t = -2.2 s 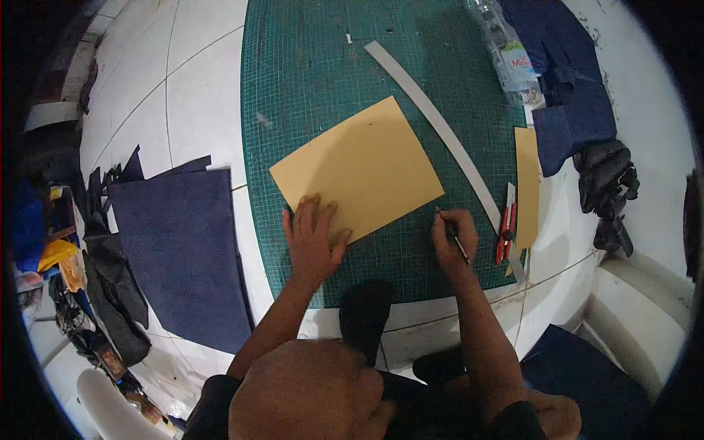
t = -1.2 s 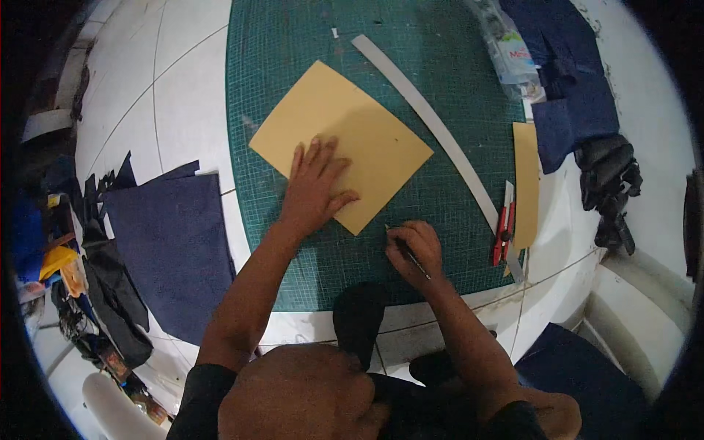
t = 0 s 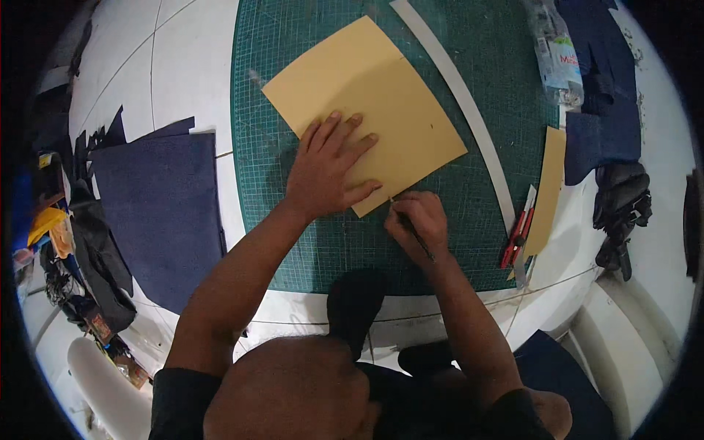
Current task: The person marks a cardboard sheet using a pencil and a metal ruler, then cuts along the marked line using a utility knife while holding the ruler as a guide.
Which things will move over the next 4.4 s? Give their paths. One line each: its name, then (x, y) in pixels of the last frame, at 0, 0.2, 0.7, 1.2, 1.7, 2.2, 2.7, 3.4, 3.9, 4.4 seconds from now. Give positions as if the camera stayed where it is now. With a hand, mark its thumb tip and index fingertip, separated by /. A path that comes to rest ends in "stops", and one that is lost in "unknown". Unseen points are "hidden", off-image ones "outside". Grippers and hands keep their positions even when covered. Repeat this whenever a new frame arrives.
tan rectangular cardboard sheet: (365, 114) (365, 114) (365, 114) (365, 114) (365, 114) (365, 114) (365, 114) (364, 114) (363, 156) (360, 155)
dark pencil: (412, 231) (412, 228) (416, 229) (416, 225) (424, 227) (427, 220) (425, 219) (510, 214) (554, 211) (521, 226)
right hand: (389, 211)/(397, 203) (392, 209)/(398, 201) (395, 210)/(402, 202) (397, 206)/(404, 199) (401, 208)/(408, 202) (404, 203)/(411, 197) (402, 204)/(412, 195) (445, 194)/(447, 197) (547, 206)/(544, 201) (508, 218)/(524, 217)

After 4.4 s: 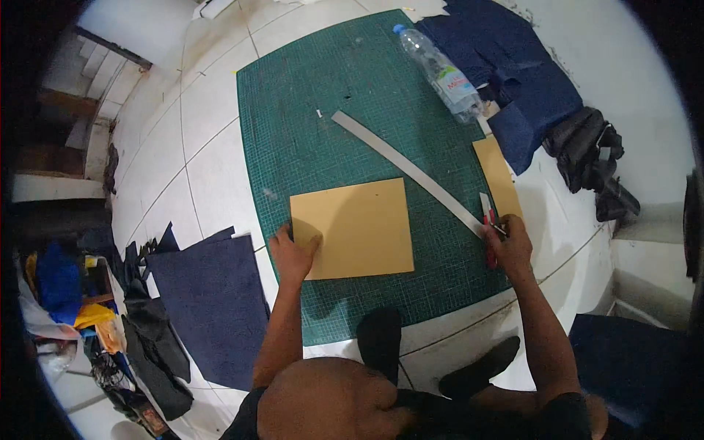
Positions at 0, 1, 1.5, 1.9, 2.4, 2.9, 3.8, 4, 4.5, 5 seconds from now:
tan rectangular cardboard sheet: (352, 229) (377, 195) (345, 196) (338, 217) (338, 217) (338, 217) (338, 217) (338, 217) (338, 217) (348, 221)
dark pencil: (498, 229) hidden hidden (499, 201) (513, 223) (506, 191) (492, 229) (493, 227) (495, 230) (497, 233)
long metal ruler: (426, 180) (426, 180) (426, 180) (426, 180) (426, 180) (426, 180) (426, 180) (427, 174) (426, 172) (440, 165)
red utility knife: (488, 229) (488, 229) (488, 229) (488, 229) (491, 234) (490, 187) (476, 188) stops
left hand: (311, 236)/(281, 224) (305, 193)/(306, 182) (285, 197)/(286, 187) (272, 224)/(272, 218) (300, 252)/(295, 241) (387, 258)/(365, 231) (382, 260)/(362, 234) (382, 260)/(361, 236) (352, 230)/(332, 208) (325, 205)/(315, 183)
right hand: (483, 228)/(499, 220) (457, 148)/(438, 155) (457, 171)/(447, 175) (487, 212)/(484, 210) (493, 227)/(509, 230) (494, 198)/(503, 189) (476, 236)/(490, 223) (480, 231)/(493, 219) (479, 233)/(490, 224) (481, 234)/(493, 226)

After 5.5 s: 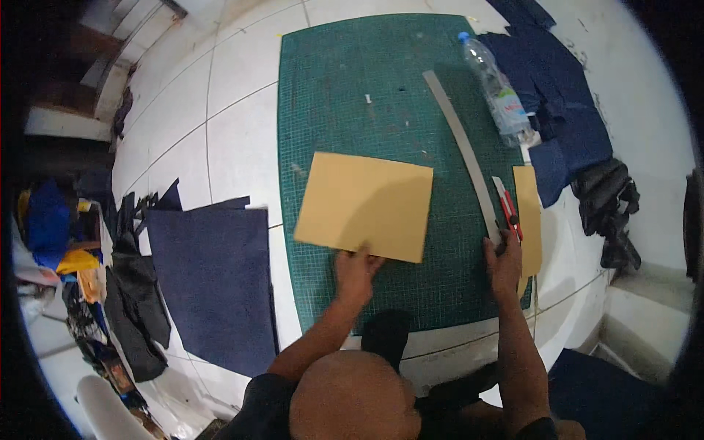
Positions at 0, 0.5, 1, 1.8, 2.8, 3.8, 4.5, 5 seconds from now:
tan rectangular cardboard sheet: (365, 206) (377, 207) (383, 197) (383, 200) (376, 200) stops
dark pencil: (500, 244) (436, 243) (447, 221) (447, 223) (444, 224) (438, 223) (488, 222) (386, 198)
left hand: (359, 236)/(361, 232) (322, 227)/(311, 199) (331, 241)/(329, 186) unknown
right hand: (487, 237)/(503, 227) (427, 246)/(448, 220) (434, 228)/(453, 200) (429, 235)/(450, 207) (429, 236)/(448, 207) (422, 236)/(443, 209) (477, 220)/(480, 214) (399, 202)/(399, 179)

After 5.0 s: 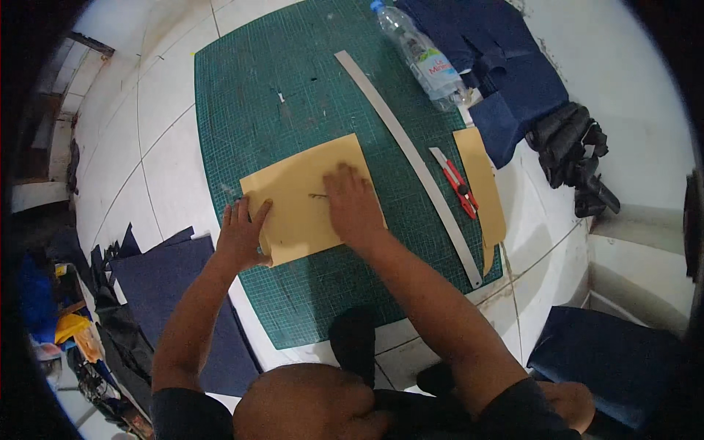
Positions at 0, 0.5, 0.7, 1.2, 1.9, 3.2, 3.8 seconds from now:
dark pencil: (320, 196) (342, 172) (345, 173) (348, 184) (356, 185) (495, 213) hidden
red utility knife: (455, 184) (455, 184) (455, 184) (455, 184) (455, 184) (455, 184) (439, 184)
left hand: (267, 263)/(267, 199) (266, 265)/(267, 200) (266, 264)/(267, 200) (265, 264)/(267, 201) (274, 262)/(270, 199) (269, 233)/(246, 193) (268, 231)/(241, 220)
right hand: (335, 197)/(330, 173) (356, 175)/(349, 167) (359, 170)/(351, 164) (371, 207)/(348, 172) (380, 211)/(354, 174) (479, 207)/(483, 205) (434, 205)/(448, 198)

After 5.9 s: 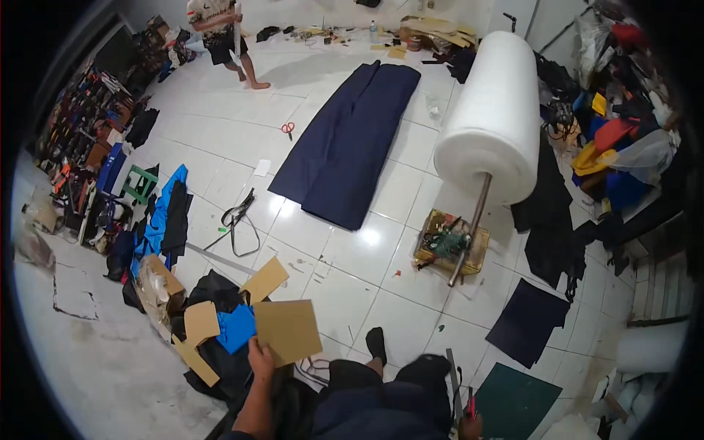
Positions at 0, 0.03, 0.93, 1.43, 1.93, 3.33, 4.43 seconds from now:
tan rectangular cardboard sheet: (287, 331) (282, 324) (236, 305) (177, 199) (195, 187) (282, 49) (335, 58)
long metal ruler: (453, 385) (452, 381) (393, 231) (329, 185) (312, 151) (324, 61) (370, 55)
red utility knife: (472, 405) (470, 401) (406, 236) (334, 184) (313, 148) (316, 60) (376, 58)
left hand: (271, 345)/(266, 338) (263, 337)/(259, 331) (224, 307)/(222, 310) (161, 210)/(158, 212) (184, 190)/(181, 195) (270, 48)/(270, 49) (323, 57)/(322, 58)
right hand: (461, 423)/(468, 414) (459, 417)/(467, 409) (404, 249)/(413, 244) (330, 197)/(341, 197) (312, 160)/(321, 160) (315, 68)/(317, 69) (377, 61)/(381, 61)

